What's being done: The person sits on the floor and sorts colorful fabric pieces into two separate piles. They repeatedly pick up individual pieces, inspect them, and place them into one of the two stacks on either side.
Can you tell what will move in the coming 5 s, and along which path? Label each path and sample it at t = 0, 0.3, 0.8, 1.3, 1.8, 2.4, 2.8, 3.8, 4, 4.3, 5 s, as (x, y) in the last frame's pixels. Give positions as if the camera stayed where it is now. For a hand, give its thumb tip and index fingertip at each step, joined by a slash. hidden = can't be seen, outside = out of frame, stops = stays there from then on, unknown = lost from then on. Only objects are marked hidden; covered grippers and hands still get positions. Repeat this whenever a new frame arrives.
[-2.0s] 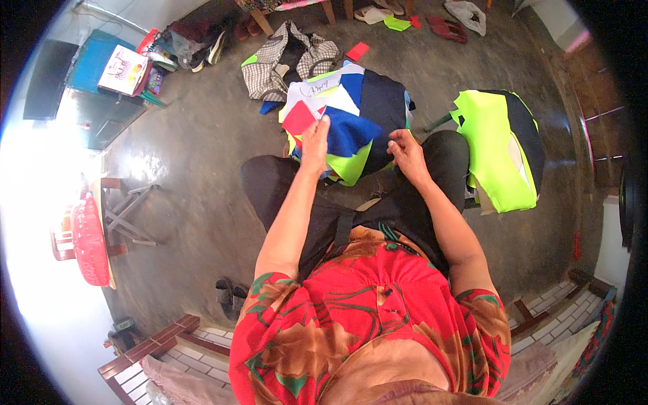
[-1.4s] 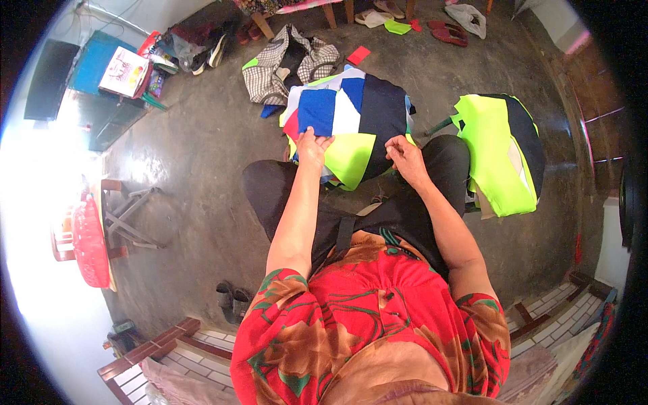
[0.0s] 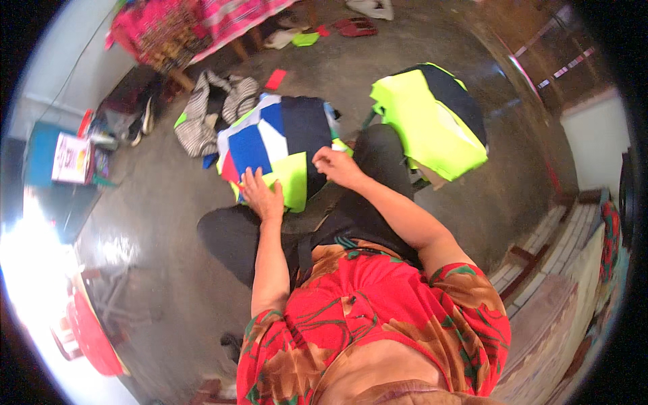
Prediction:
large navy fabric piece: (456, 99) (456, 99) (456, 99) (459, 101) (440, 68) (326, 164) (320, 166) (306, 168) (304, 169) (293, 170) (317, 179)
left hand: (276, 182)/(259, 169) (279, 181)/(259, 168) (279, 182)/(259, 169) (278, 183)/(258, 170) (280, 181)/(260, 169) (291, 178)/(284, 172) (315, 178)/(314, 172) (283, 171)/(277, 183) (271, 167)/(275, 177) (258, 165)/(263, 162) (328, 184)/(306, 160)
right hand: (317, 165)/(318, 163) (318, 164)/(318, 162) (414, 101)/(416, 91) (436, 98)/(439, 98) (457, 75)/(457, 73) (345, 133)/(341, 135) (337, 137)/(335, 139) (332, 137)/(330, 141) (330, 137)/(327, 142) (321, 158)/(313, 158) (320, 172)/(312, 168)

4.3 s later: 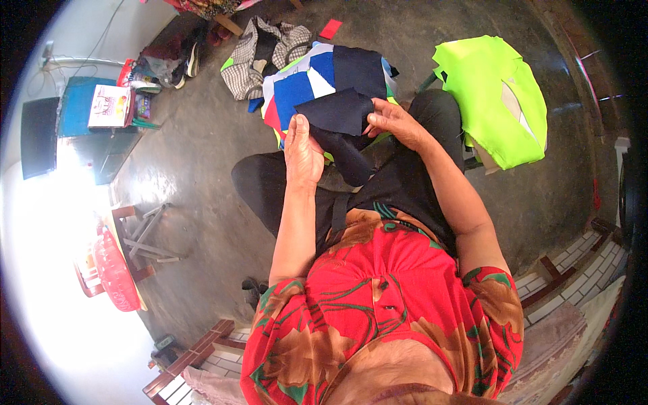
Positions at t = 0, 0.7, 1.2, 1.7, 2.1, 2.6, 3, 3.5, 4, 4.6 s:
large navy fabric piece: (337, 124) (362, 137) (361, 151) (366, 160) (365, 166) (309, 131) (236, 7) (324, 72) (326, 82) (328, 82)
left hand: (300, 114)/(306, 112) (374, 144)/(354, 115) (345, 132)/(354, 127) (354, 136)/(376, 141) (366, 144)/(376, 140) (273, 95)/(272, 84) outside (325, 98)/(327, 92) (337, 125)/(340, 118) (343, 141)/(342, 123)
right hand: (370, 115)/(361, 113) (367, 130)/(360, 124) (374, 153)/(366, 152) (376, 157)/(367, 155) (371, 159)/(366, 161) (367, 145)/(360, 144) (364, 131)/(356, 129) stops

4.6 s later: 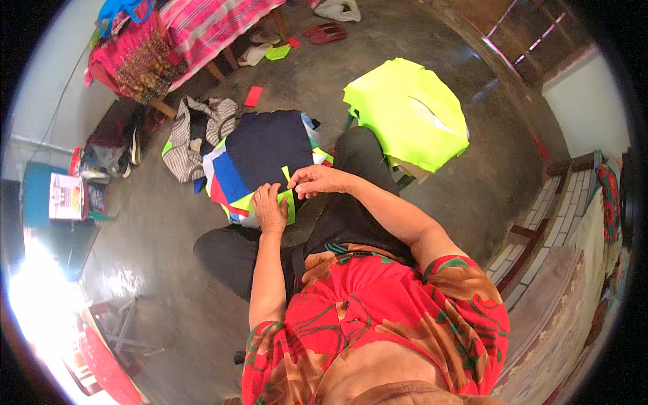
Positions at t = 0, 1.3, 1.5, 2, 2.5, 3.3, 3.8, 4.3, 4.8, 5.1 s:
long neon green fabric piece: (403, 135) (401, 134) (401, 134) (396, 138) (389, 155) (293, 208) (260, 192) (230, 175) (244, 184) (244, 184)
left hand: (285, 200)/(279, 184) (285, 200)/(278, 186) (285, 200)/(278, 185) (284, 200)/(278, 186) (284, 201)/(279, 186) (253, 207)/(269, 190) (241, 175)/(235, 165) (215, 176)/(202, 167) (230, 190)/(221, 179) (229, 195)/(219, 183)
right hand: (298, 190)/(292, 189) (407, 124)/(416, 117) (408, 121)/(416, 117) (404, 117)/(409, 115) (346, 142)/(353, 139) (295, 178)/(296, 177) (285, 195)/(277, 189) (288, 188)/(284, 182) (296, 190)/(290, 173) (298, 193)/(292, 187)

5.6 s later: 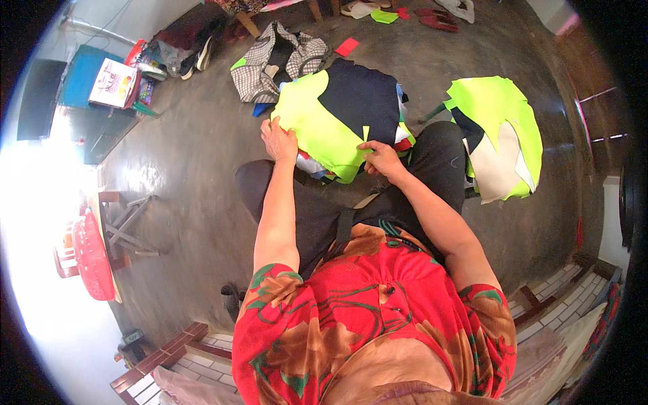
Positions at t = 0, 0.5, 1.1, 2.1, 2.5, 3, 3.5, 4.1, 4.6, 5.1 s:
neon green fabric piece: (484, 103) (484, 103) (484, 103) (478, 98) (394, 119) (394, 119) (370, 130) (371, 132) (378, 135) (378, 135)
left hand: (291, 130)/(279, 117) (322, 142)/(308, 118) (323, 145)/(307, 119) (328, 143)/(312, 118) (329, 144)/(313, 118) (332, 143)/(315, 117) (332, 144)/(316, 117) (326, 145)/(311, 118) stops
right hand: (365, 157)/(361, 150) (360, 154)/(356, 146) (475, 126)/(487, 107) (478, 110)/(476, 109) (403, 101)/(404, 96) (417, 105)/(413, 107) (355, 156)/(359, 141) (361, 159)/(361, 144) (399, 146)/(402, 119) (515, 145)/(526, 140)

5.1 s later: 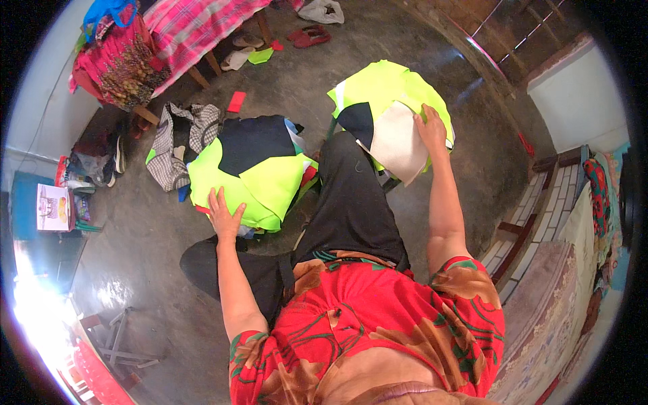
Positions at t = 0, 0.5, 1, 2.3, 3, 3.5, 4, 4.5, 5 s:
triangular neon green fabric piece: (427, 102) (428, 101) (445, 98) (247, 160) stops
left hand: (244, 205)/(221, 187) (244, 205)/(221, 188) (245, 204)/(223, 186) (243, 208)/(221, 194) (287, 285)/(280, 278) (297, 303)/(296, 296) (298, 287)/(304, 287) (294, 305)/(286, 300) (288, 304)/(287, 301)
right hand: (417, 115)/(426, 105) (416, 112)/(417, 104) (459, 98)/(452, 93) (283, 166)/(279, 163) (266, 188)/(262, 188) (268, 186)/(264, 187) (267, 195)/(263, 196) (258, 200)/(257, 205) (257, 204)/(257, 208)

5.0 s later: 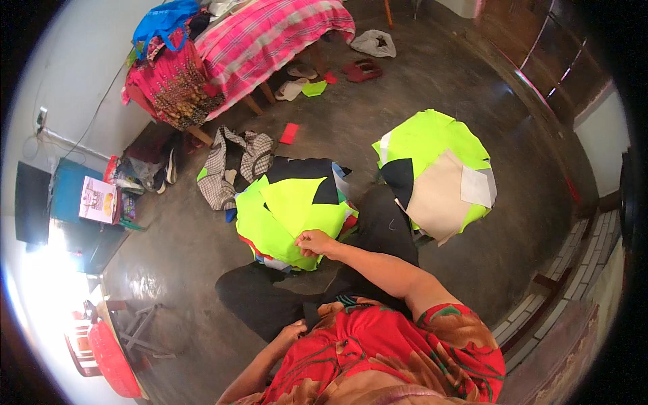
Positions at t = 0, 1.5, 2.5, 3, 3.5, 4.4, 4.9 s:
small navy fabric piece: (399, 177) (399, 177) (401, 173) (320, 176) (323, 192) (323, 199) (323, 199)
left hand: (310, 336)/(310, 333) (311, 335)/(312, 330) (275, 308)/(270, 306) (254, 289)/(246, 284) (252, 290)/(245, 286) stops
right hand: (297, 243)/(296, 246) (295, 243)/(294, 246) (410, 162)/(415, 157) (331, 159)/(332, 156) (332, 188)/(329, 171) (394, 171)/(405, 144) (459, 186)/(472, 176)

